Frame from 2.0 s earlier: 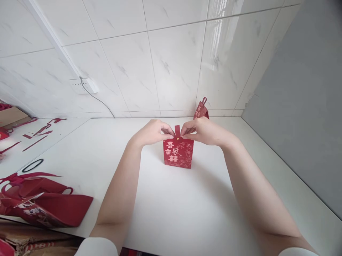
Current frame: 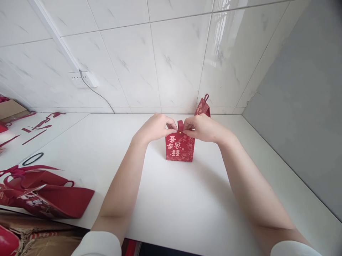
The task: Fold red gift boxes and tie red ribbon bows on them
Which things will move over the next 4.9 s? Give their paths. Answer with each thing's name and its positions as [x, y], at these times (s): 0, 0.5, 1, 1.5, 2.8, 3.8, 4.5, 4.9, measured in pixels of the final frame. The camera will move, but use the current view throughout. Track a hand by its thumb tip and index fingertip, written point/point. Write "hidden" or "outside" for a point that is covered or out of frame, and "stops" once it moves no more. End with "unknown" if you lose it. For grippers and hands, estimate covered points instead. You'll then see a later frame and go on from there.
red triangular gift box with loop handle: [180, 146] [180, 145] [180, 145] [180, 145] [179, 141] [179, 140] [172, 140] [178, 142]
left hand: [175, 131]/[177, 133] [176, 131]/[177, 133] [176, 130]/[178, 132] [176, 132]/[178, 134] [176, 130]/[177, 133] [175, 128]/[175, 129] [172, 119]/[171, 120] [173, 133]/[176, 133]
right hand: [187, 132]/[187, 134] [188, 131]/[187, 134] [188, 130]/[186, 131] [188, 130]/[188, 135] [185, 129]/[186, 133] [181, 127]/[183, 128] [186, 134]/[188, 139] [187, 129]/[188, 130]

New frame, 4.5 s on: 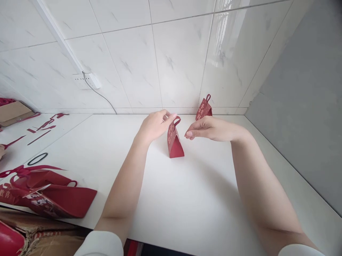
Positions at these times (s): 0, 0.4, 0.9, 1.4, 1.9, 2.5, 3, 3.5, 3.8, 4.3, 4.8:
red triangular gift box with loop handle: [175, 141] [181, 143] [181, 145] [178, 148] [179, 148] [179, 150] [179, 150] [180, 150] [180, 152] stops
left hand: [175, 120]/[173, 120] [175, 134]/[179, 133] [183, 131]/[180, 134] [178, 137]/[175, 137] [179, 137]/[177, 138] [178, 137]/[174, 139] [178, 138]/[176, 139] [178, 138]/[177, 139] [178, 138]/[177, 138] [178, 138]/[177, 139] [177, 141]/[180, 135]
right hand: [189, 135]/[190, 140] [190, 130]/[190, 130] [189, 133]/[187, 135] [186, 133]/[185, 134] [186, 133]/[184, 134] [184, 136]/[183, 138] [184, 136]/[184, 138] [185, 138]/[186, 139] [184, 137]/[186, 140] [187, 137]/[185, 140] [190, 140]/[188, 139]

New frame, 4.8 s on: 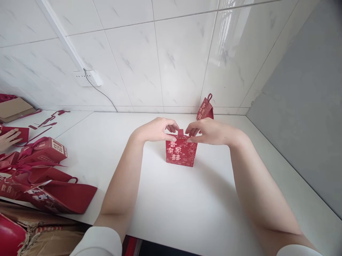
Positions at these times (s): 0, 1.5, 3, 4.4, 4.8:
red gift box with cartoon couple print: [58, 196] hidden [43, 204] [99, 181] [99, 181]
left hand: [177, 140]/[180, 134] [98, 155]/[101, 148] [68, 195]/[9, 218] [141, 152]/[156, 143] [179, 139]/[179, 140]
right hand: [189, 139]/[188, 138] [183, 145]/[187, 141] outside/[11, 179] [198, 130]/[194, 121] [195, 137]/[204, 141]

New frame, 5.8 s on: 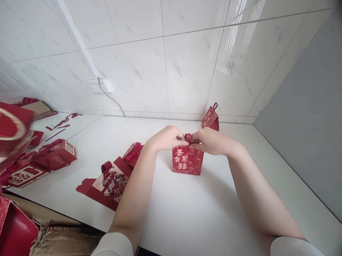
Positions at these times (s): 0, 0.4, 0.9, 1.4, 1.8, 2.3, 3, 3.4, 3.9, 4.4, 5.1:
red triangular gift box with loop handle: [188, 159] [188, 159] [187, 160] [182, 159] [178, 156] [175, 143] stops
red triangular gift box with loop handle: [211, 119] [211, 119] [211, 119] [209, 124] [219, 147] [267, 151] [219, 112] [214, 104] [220, 137] [192, 181] [249, 197]
red gift box with cartoon couple print: [107, 184] [107, 184] [107, 184] [107, 184] [107, 184] [107, 184] [107, 184] [107, 184] [107, 184] [107, 184] [133, 203]
left hand: [189, 144]/[181, 149] [188, 145]/[181, 149] [186, 149]/[180, 152] [178, 152]/[172, 149] [173, 147]/[167, 147] [189, 121]/[184, 108] [198, 113]/[214, 121] [196, 109]/[200, 109] [208, 154]/[209, 131] [80, 179]/[79, 146] [131, 213]/[131, 202]
right hand: [194, 145]/[200, 150] [196, 145]/[204, 148] [193, 142]/[203, 147] [217, 119]/[216, 123] [226, 131]/[225, 130] [290, 107]/[261, 114] unknown

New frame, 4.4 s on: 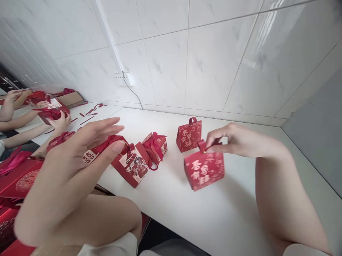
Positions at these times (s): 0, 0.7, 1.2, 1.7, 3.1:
red triangular gift box with loop handle: [204, 169] [277, 194] [338, 215] stops
red gift box with cartoon couple print: [132, 165] [148, 180] [171, 178] [170, 176] [339, 171]
left hand: [120, 146]/[117, 123] [147, 188]/[146, 180] [169, 186]/[169, 179] [170, 184]/[167, 178] [159, 169]/[155, 158]

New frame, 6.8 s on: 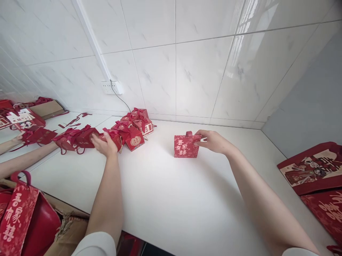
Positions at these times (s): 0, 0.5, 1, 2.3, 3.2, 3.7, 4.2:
red triangular gift box with loop handle: [186, 146] [194, 147] [186, 161] hidden hidden hidden hidden
red ribbon box with gold emblem: hidden hidden hidden [99, 181] [186, 149] [187, 159] [187, 159]
left hand: [110, 133]/[99, 133] [157, 125]/[154, 119] [188, 152]/[186, 150] unknown
right hand: [197, 142]/[197, 141] [204, 138]/[204, 141] [193, 147]/[194, 150] [174, 151]/[174, 153] [186, 132]/[184, 131] [200, 145]/[197, 146] [197, 149]/[198, 150]

